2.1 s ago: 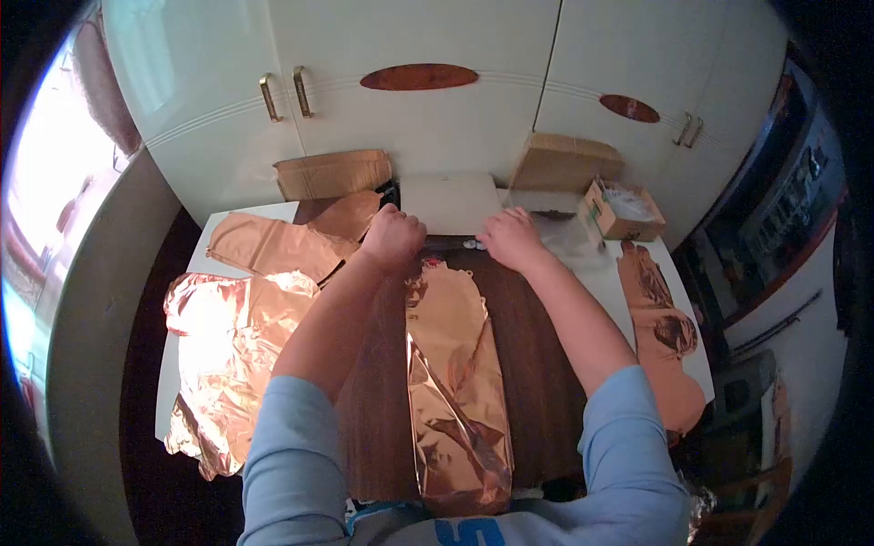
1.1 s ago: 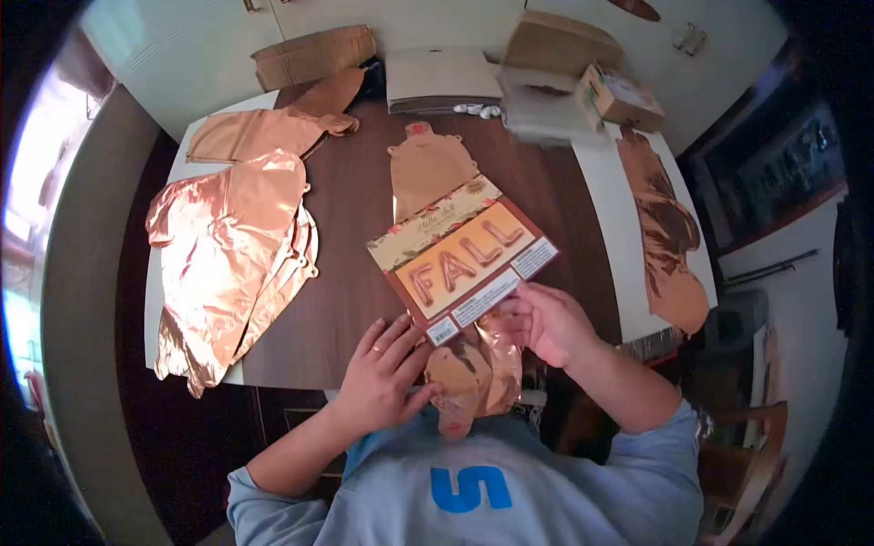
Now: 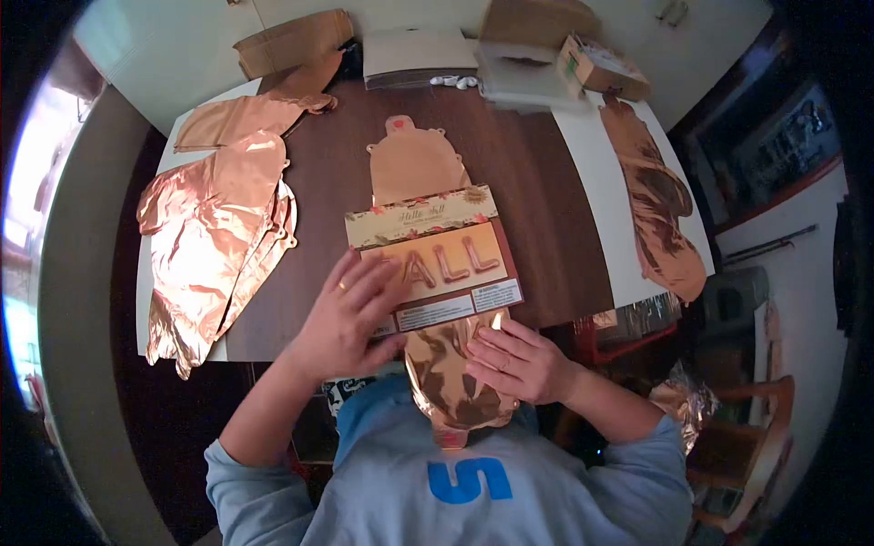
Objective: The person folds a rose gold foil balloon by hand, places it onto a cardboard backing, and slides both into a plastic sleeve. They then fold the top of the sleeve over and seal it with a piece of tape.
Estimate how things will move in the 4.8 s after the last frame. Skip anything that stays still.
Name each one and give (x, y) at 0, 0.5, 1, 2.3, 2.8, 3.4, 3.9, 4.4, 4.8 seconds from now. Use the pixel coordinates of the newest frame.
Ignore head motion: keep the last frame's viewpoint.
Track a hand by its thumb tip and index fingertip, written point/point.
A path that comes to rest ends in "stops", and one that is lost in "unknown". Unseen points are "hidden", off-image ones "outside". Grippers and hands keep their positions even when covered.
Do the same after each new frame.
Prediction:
rose gold foil balloon stack: (444, 334) (453, 336) (433, 269) (444, 253) (447, 257) (485, 224) (500, 251) (473, 246) (495, 243)
cardboard backing card printed FALL: (434, 259) (432, 261) (430, 262) (444, 270) (449, 262) (497, 272) (490, 377) (493, 391) (499, 395)
left hand: (396, 336)/(403, 288) (399, 356)/(415, 313) (395, 329)/(391, 316) (454, 364)/(475, 316) (453, 360)/(475, 316) (417, 345)/(408, 269) (424, 344)/(441, 303) (416, 365)/(438, 319) (425, 362)/(459, 322)
right hand: (492, 377)/(472, 363) (509, 332)/(494, 305) (500, 311)/(499, 273) (491, 214)/(498, 200) (508, 309)/(512, 305) (532, 314)/(528, 287) (543, 349)/(540, 331) (532, 344)/(532, 327) (540, 344)/(541, 330)

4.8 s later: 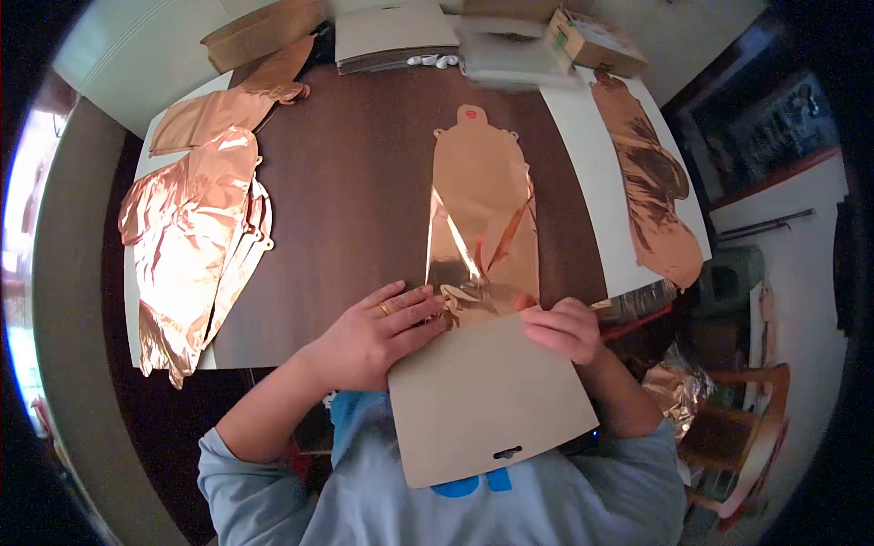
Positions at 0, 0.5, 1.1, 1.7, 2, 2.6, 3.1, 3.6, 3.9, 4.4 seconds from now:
rose gold foil balloon stack: (482, 232) (485, 240) (402, 224) (403, 237) (408, 236) (398, 215) (408, 250) (428, 247) (430, 247) (439, 246)
cardboard backing card printed FALL: (489, 396) (490, 375) (458, 392) (440, 400) (440, 397) (420, 292) (412, 260) (418, 254) (417, 257) (435, 262)
left hand: (411, 364)/(445, 323) (448, 180)/(485, 148) (426, 286)/(458, 240) (423, 301)/(455, 255) (349, 296)/(375, 270) (372, 356)/(360, 323) (426, 367)/(416, 309) (440, 380)/(448, 318) stops
right hand: (530, 341)/(531, 328) (539, 344)/(533, 331) (503, 331)/(496, 320) (497, 345)/(487, 339) (495, 345)/(486, 336) (475, 310)/(471, 288) (467, 298)/(481, 290) (483, 298)/(492, 268) (485, 291)/(492, 265) (509, 294)/(523, 303)

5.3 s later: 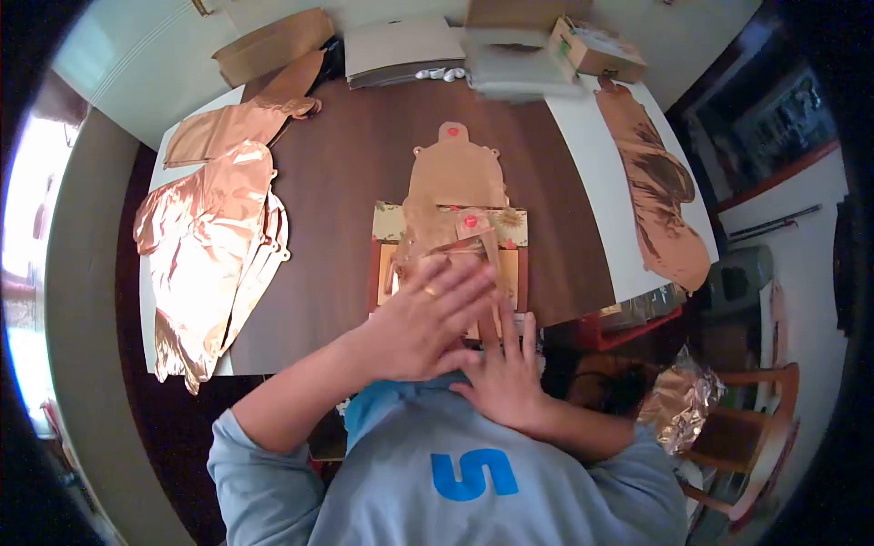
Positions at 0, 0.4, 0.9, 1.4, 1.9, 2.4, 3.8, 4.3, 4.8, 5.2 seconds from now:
cardboard backing card printed FALL: (451, 270) (451, 270) (444, 267) (533, 151) (538, 166) stops
left hand: (476, 355)/(489, 286) (470, 249)/(487, 192) (468, 368)/(474, 307) (469, 369)/(478, 307) (456, 369)/(458, 319) (423, 367)/(426, 327) (401, 336)/(391, 333) (404, 335)/(391, 335) (449, 372)/(453, 310) (453, 374)/(451, 300)
right hand: (456, 390)/(447, 334) (456, 385)/(444, 327) (513, 227)/(527, 216) (604, 128)/(608, 134) (525, 301)/(529, 294) (497, 305)/(503, 308) (506, 317)/(510, 298) (509, 336)/(519, 288) stops

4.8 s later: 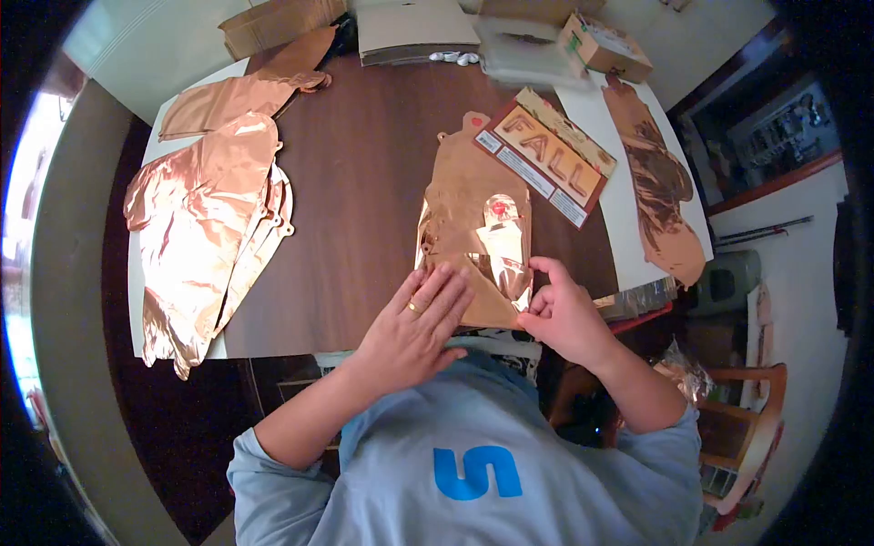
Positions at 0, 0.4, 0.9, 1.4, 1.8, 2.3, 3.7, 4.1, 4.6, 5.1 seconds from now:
rose gold foil balloon stack: (474, 232) (475, 232) (476, 229) (484, 230) (482, 223) (479, 216) (468, 230) (469, 246) (585, 197) (654, 249)
cardboard backing card printed FALL: (546, 154) (546, 154) (546, 154) (546, 154) (546, 154) (546, 154) (546, 154) (546, 154) (546, 154) (533, 236)
left hand: (458, 354)/(466, 290) (462, 358)/(463, 281) (444, 355)/(463, 276) (454, 265)/(450, 191) (492, 350)/(503, 275) (493, 359)/(512, 288) (470, 360)/(497, 305) (435, 357)/(448, 337) (515, 247)/(524, 202) (544, 342)/(556, 293)
right hand: (520, 319)/(530, 265) (524, 322)/(536, 269) (454, 352)/(450, 316) (457, 351)/(445, 313) (459, 364)/(452, 325) (508, 362)/(504, 308) (510, 347)/(507, 317) (507, 344)/(504, 310) (660, 271)/(651, 270) (674, 291)/(664, 278)

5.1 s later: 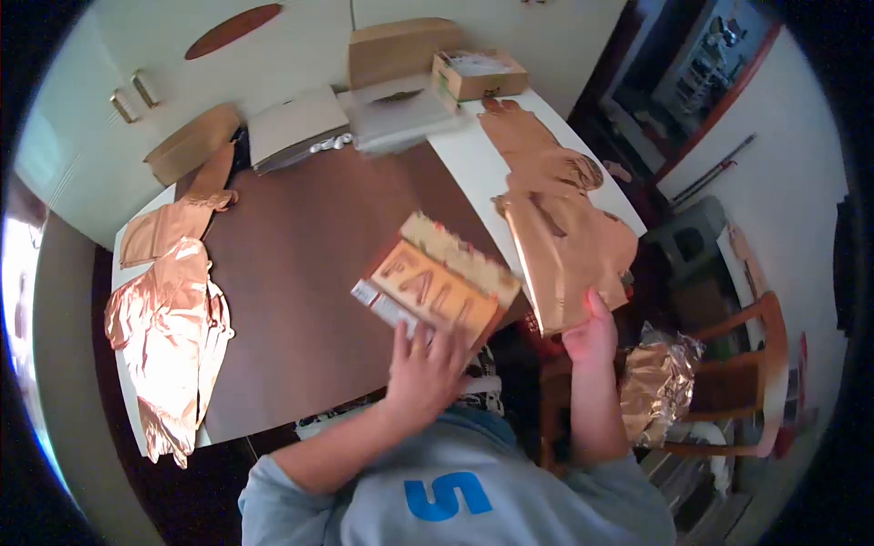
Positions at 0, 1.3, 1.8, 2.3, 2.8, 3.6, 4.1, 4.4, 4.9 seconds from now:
rose gold foil balloon stack: (563, 253) (359, 320) (353, 321) (350, 319) (342, 329) (351, 355) (342, 330) (342, 314) (344, 312)
cardboard backing card printed FALL: (437, 284) (336, 330) stops
left hand: (463, 378)/(456, 332) (361, 413)/(326, 362) (348, 415)/(333, 388) (355, 398)/(360, 397) (341, 405)/(343, 398) (273, 335)/(283, 331) (366, 422)/(340, 386) (357, 409)/(344, 377) (350, 403)/(341, 378)
right hand: (596, 286)/(585, 275) (407, 329)/(388, 319) (401, 335)/(379, 329) (404, 334)/(382, 326) (428, 359)/(423, 328) (364, 306)/(366, 327) (423, 355)/(426, 323) (428, 375)/(401, 353) (418, 372)/(390, 344)

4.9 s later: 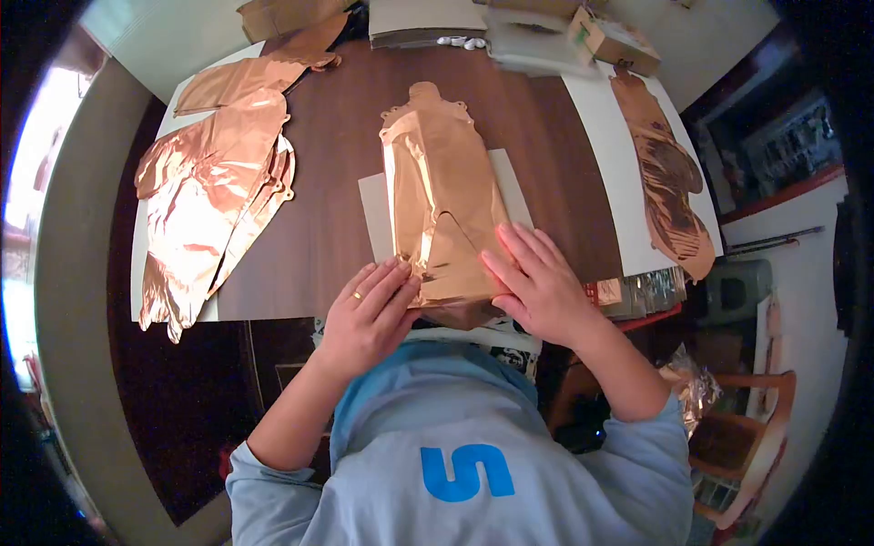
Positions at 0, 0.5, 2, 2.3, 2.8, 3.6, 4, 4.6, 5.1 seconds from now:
rose gold foil balloon stack: (444, 205) (445, 211) (439, 208) (441, 209) (444, 208) (439, 183) (446, 179) (444, 182) (440, 172)
left hand: (410, 312)/(416, 279) (403, 315)/(412, 293) (396, 312)/(408, 297) (399, 312)/(409, 301) (398, 309)/(406, 299) (386, 285)/(402, 263) (397, 297)/(409, 271) (434, 133)/(441, 92) (483, 300)/(469, 223)
right hand: (499, 300)/(486, 257) (505, 299)/(495, 270) (481, 306)/(469, 278) (504, 300)/(495, 275) (508, 298)/(503, 276) (519, 268)/(510, 243) (439, 314)/(424, 269) (435, 317)/(411, 275) (526, 173)/(535, 139)

